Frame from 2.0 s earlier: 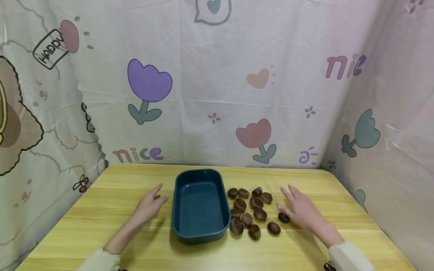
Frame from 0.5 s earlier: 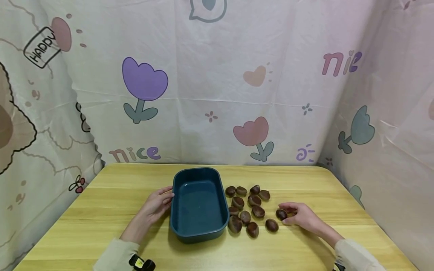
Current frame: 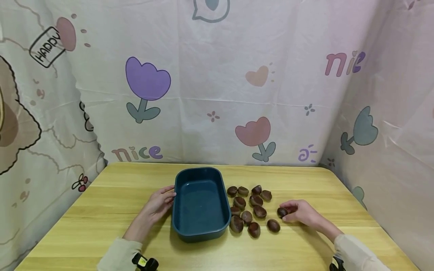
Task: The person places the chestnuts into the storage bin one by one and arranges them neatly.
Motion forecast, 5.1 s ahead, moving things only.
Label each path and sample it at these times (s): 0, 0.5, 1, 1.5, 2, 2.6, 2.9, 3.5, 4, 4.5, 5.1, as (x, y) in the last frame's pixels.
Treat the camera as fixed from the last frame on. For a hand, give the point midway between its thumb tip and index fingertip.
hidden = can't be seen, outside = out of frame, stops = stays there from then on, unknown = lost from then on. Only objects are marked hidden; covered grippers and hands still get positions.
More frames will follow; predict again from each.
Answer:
dark brown chestnut: (282, 213) (276, 200) (266, 192) (252, 184) (231, 179) (209, 169) (201, 166) (192, 173) (190, 181) (188, 184) (188, 185)
right hand: (279, 216) (273, 203) (262, 194) (247, 187) (226, 181) (204, 171) (195, 169) (185, 174) (185, 182) (182, 186) (181, 186)

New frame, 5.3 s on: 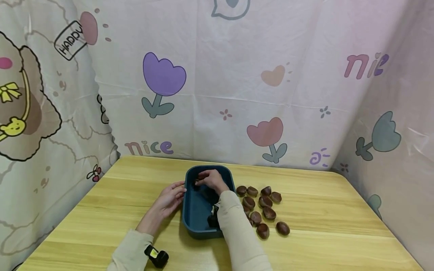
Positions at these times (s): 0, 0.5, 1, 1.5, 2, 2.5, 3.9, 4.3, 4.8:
brown chestnut: (276, 197) (276, 197) (276, 197) (276, 197) (276, 197) (276, 197) (277, 191) (272, 181) (259, 174)
right hand: (191, 181) (195, 161) (220, 159) (250, 175) (268, 188) (272, 199) (274, 193) (268, 183) (255, 174)

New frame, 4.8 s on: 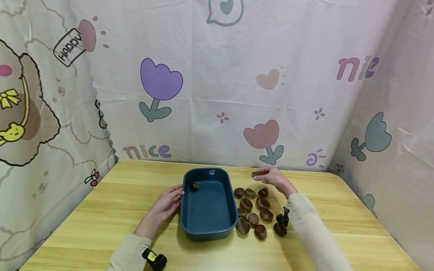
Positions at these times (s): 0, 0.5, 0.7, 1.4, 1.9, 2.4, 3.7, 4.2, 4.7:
brown chestnut: (256, 175) (238, 168) (230, 164) (207, 166) (204, 175) (201, 180) stops
right hand: (252, 176) (233, 169) (225, 166) (200, 169) (198, 176) (195, 181) (199, 175) (208, 164) (227, 175)

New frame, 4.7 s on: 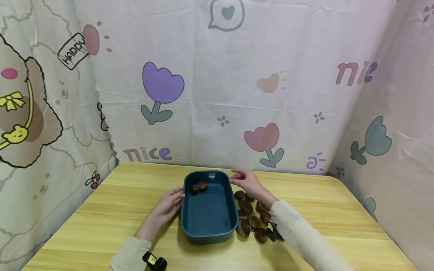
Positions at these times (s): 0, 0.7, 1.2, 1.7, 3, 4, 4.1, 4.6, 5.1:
brown chestnut: (262, 207) (262, 207) (262, 204) (260, 205) (258, 195) (241, 168) (238, 167) (222, 163) (208, 167)
right hand: (228, 177) (254, 198) (261, 207) (257, 208) (255, 198) (236, 170) (233, 169) (217, 165) (203, 168)

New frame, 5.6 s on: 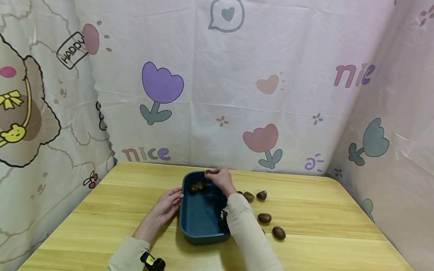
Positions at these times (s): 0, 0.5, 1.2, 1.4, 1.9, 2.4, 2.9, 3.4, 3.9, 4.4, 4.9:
brown chestnut: (208, 174) (208, 180) (208, 184) stops
right hand: (203, 177) (205, 184) (204, 181) (204, 178) (210, 166) (233, 173) (251, 185) (258, 195) (262, 199) (261, 198) (259, 193)

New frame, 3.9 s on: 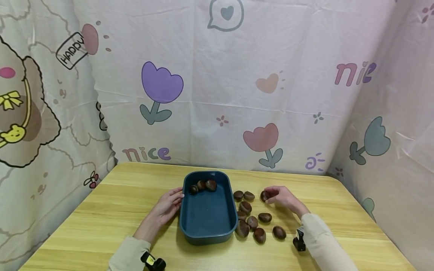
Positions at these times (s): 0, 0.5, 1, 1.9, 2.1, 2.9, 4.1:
dark brown chestnut: (265, 196) (264, 195) (263, 190) (240, 173) (232, 168) (206, 170) (192, 192)
right hand: (262, 199) (261, 198) (259, 193) (235, 176) (227, 171) (200, 172) (186, 194)

